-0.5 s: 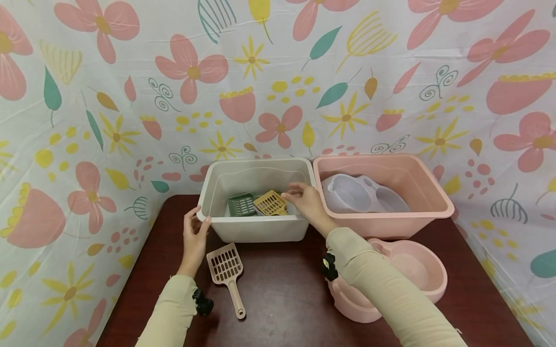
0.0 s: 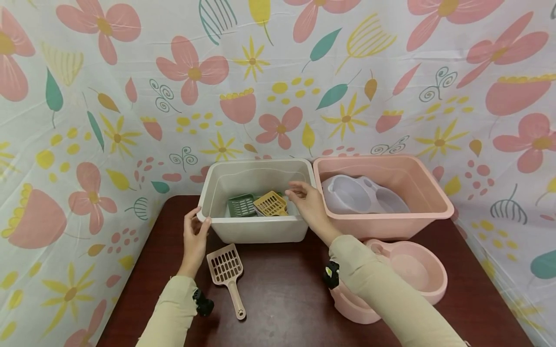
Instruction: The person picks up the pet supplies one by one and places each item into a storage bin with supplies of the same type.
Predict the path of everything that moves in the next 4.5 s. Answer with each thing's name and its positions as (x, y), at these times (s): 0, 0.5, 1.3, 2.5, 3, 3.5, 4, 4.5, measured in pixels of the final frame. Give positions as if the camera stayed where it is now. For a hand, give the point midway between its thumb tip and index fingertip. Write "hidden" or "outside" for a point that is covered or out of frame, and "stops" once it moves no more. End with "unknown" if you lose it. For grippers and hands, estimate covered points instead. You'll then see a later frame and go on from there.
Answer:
right hand: (295, 187) (293, 189) (277, 209) (253, 248) (251, 260) (250, 271) (250, 283) (250, 290)

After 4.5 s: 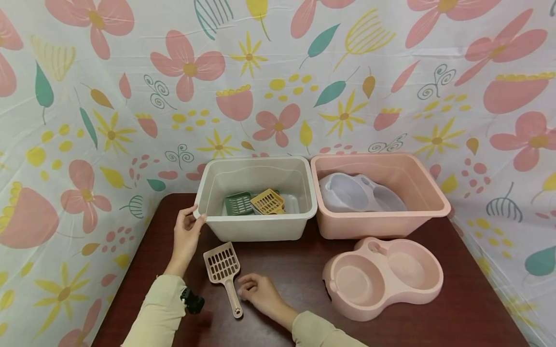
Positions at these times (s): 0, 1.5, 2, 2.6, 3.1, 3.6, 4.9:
pale pink litter scoop: (225, 274) (223, 275) (225, 274) (226, 274) (228, 278) (232, 276) (247, 271)
right hand: (247, 288) (238, 292) (237, 293) (239, 293) (243, 299) (247, 298) (262, 294)

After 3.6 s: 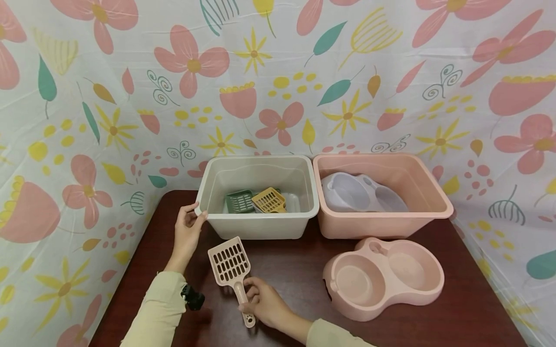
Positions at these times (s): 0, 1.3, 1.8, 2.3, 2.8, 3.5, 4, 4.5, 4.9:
pale pink litter scoop: (234, 275) (248, 270) (258, 260) (263, 248) (268, 231) (268, 214) (269, 201) (270, 191) (273, 186)
right hand: (248, 297) (263, 293) (271, 282) (276, 270) (280, 254) (280, 236) (281, 221) (282, 209) (285, 203)

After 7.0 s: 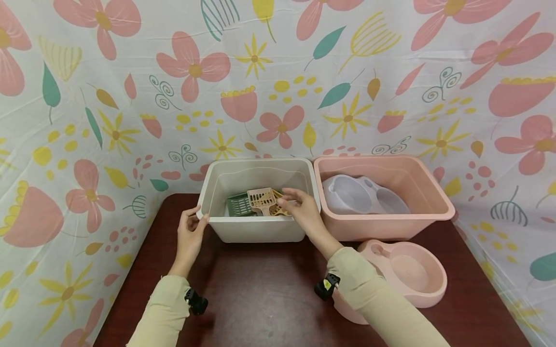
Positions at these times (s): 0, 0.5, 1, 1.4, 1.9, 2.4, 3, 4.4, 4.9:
right hand: (289, 195) (290, 197) (295, 201) (301, 206) (314, 212) (329, 213) (344, 213) (380, 216) (392, 217)

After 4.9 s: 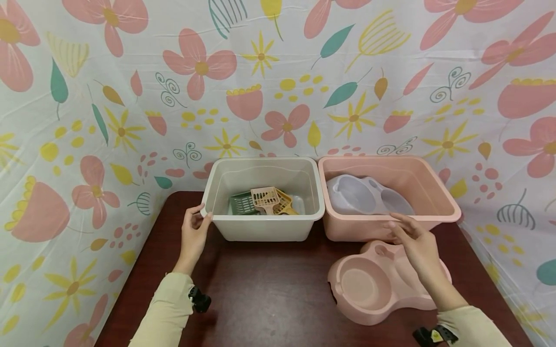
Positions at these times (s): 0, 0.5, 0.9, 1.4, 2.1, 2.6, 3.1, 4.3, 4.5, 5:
left hand: (216, 210) (216, 210) (216, 210) (217, 209) (216, 209) (216, 210) (216, 209) (214, 220) (217, 226) (241, 241)
right hand: (398, 218) (412, 219) (426, 220) (443, 221) (461, 219) (467, 217) (464, 211) (459, 207) stops

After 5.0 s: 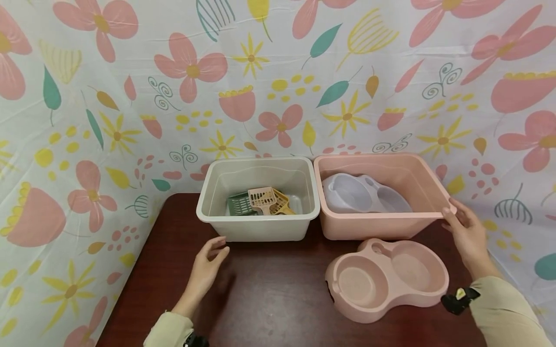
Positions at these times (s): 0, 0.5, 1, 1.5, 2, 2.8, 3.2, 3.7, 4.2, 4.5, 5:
pink double pet bowl: (388, 277) (388, 277) (388, 277) (388, 277) (388, 277) (388, 277) (388, 277) (388, 276) (384, 279) (375, 279) (367, 278)
left hand: (237, 242) (268, 258) (293, 270) (316, 277) (332, 281) (342, 277) (344, 276) (345, 275) (338, 269) (331, 265) (318, 262)

